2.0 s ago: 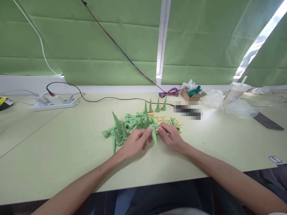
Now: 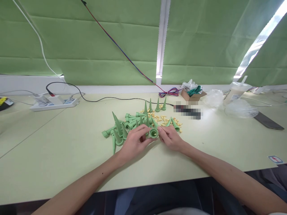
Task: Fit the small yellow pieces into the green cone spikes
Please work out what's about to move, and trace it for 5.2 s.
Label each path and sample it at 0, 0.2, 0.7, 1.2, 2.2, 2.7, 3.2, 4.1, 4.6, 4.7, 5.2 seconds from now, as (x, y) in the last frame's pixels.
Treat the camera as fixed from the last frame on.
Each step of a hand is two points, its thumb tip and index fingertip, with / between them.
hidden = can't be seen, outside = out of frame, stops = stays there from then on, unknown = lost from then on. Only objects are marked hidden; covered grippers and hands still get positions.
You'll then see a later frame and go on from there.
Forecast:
left hand: (154, 137)/(153, 138) (151, 136)/(155, 135) (154, 137)/(150, 135) (153, 128)/(151, 143) (155, 137)/(147, 139) (153, 136)/(154, 135) (151, 129)/(150, 138) (156, 138)/(151, 135) (155, 137)/(153, 131) (154, 136)/(152, 130) (151, 128)/(150, 142)
right hand: (158, 128)/(165, 139) (158, 128)/(165, 139) (159, 127)/(164, 138) (161, 127)/(165, 138) (156, 130)/(164, 137) (156, 127)/(163, 137) (161, 123)/(164, 133) (159, 127)/(164, 139) (159, 126)/(165, 139) (160, 126)/(165, 139) (159, 129)/(161, 137)

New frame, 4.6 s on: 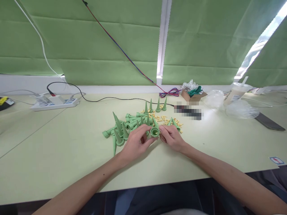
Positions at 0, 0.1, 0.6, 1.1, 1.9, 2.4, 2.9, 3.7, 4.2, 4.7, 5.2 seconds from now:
left hand: (156, 137)/(154, 131) (155, 137)/(153, 130) (152, 128)/(151, 143) (154, 133)/(150, 141) (154, 139)/(149, 142) (152, 132)/(150, 135) (154, 131)/(154, 143) (157, 140)/(152, 139) (155, 137)/(153, 133) (154, 128)/(154, 141) (155, 133)/(150, 140)

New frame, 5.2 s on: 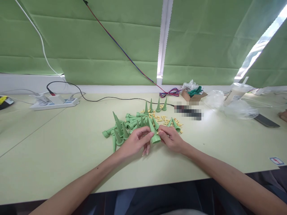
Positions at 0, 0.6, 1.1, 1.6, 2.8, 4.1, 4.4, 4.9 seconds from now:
green cone spike: (154, 133) (154, 133) (153, 133) (152, 134) (152, 138) (150, 150) stops
small yellow valve piece: (157, 133) (157, 134) (156, 133) (156, 139) (154, 140) (155, 145) stops
left hand: (155, 133)/(150, 140) (155, 136)/(146, 141) (153, 131)/(149, 138) (153, 130)/(153, 142) (155, 132)/(152, 143) (152, 140)/(152, 141) (153, 139)/(154, 142) (155, 139)/(154, 144)
right hand: (158, 131)/(163, 139) (158, 130)/(165, 139) (155, 134)/(165, 140) (151, 141)/(161, 145) (149, 143)/(158, 147) (167, 117)/(165, 117) (168, 116)/(164, 114) (167, 118)/(162, 117)

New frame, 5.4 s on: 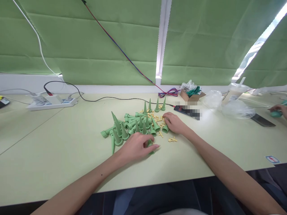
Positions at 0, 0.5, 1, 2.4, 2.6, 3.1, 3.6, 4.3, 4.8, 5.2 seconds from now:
left hand: (158, 145)/(152, 147) (159, 149)/(153, 147) (158, 145)/(152, 145) (152, 136)/(151, 139) (151, 135)/(150, 134) (152, 137)/(148, 139) (149, 135)/(149, 138) (148, 133)/(150, 137) (154, 139)/(150, 140) (155, 142)/(153, 143)
right hand: (165, 118)/(162, 119) (165, 118)/(162, 120) (164, 119)/(163, 122) (161, 120)/(158, 120) (156, 129)/(151, 129) (154, 133)/(150, 134) (155, 131)/(151, 131) (154, 130)/(150, 130) (157, 125)/(156, 127) (157, 125)/(156, 127)

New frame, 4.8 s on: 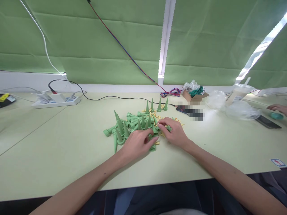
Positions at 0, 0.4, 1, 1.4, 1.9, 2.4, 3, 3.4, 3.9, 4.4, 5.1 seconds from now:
green cone spike: (152, 148) (152, 144) (154, 148) (154, 141) hidden hidden hidden hidden hidden hidden hidden
small yellow valve piece: (157, 124) (157, 124) (158, 124) (158, 122) (155, 128) (154, 128) (155, 128) (155, 130) (154, 129) (155, 129) (154, 131)
left hand: (156, 138)/(152, 140) (157, 142)/(155, 143) (160, 145)/(158, 149) (160, 148)/(158, 141) (153, 133)/(151, 126) (153, 133)/(152, 126) (153, 133)/(152, 126) (154, 135)/(154, 127) (153, 133)/(154, 127) (153, 133)/(155, 126) (153, 133)/(155, 130)
right hand: (159, 124)/(158, 127) (159, 124)/(158, 126) (160, 124)/(159, 127) (161, 123)/(159, 125) (161, 124)/(160, 128) (160, 126)/(159, 131) (161, 125)/(161, 129) (158, 128)/(157, 132) (158, 129)/(156, 130) (157, 130)/(156, 129) (157, 130)/(157, 133)

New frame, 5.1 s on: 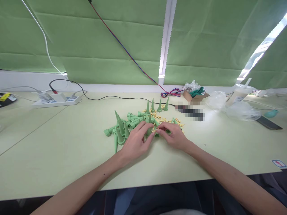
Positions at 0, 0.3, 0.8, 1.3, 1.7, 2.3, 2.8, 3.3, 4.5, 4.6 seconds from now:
right hand: (157, 130)/(158, 133) (157, 130)/(161, 136) (156, 132)/(156, 132) (156, 132)/(158, 136) (157, 131)/(162, 138) (157, 133)/(154, 132) (157, 133)/(155, 132) (157, 133)/(156, 134) stops

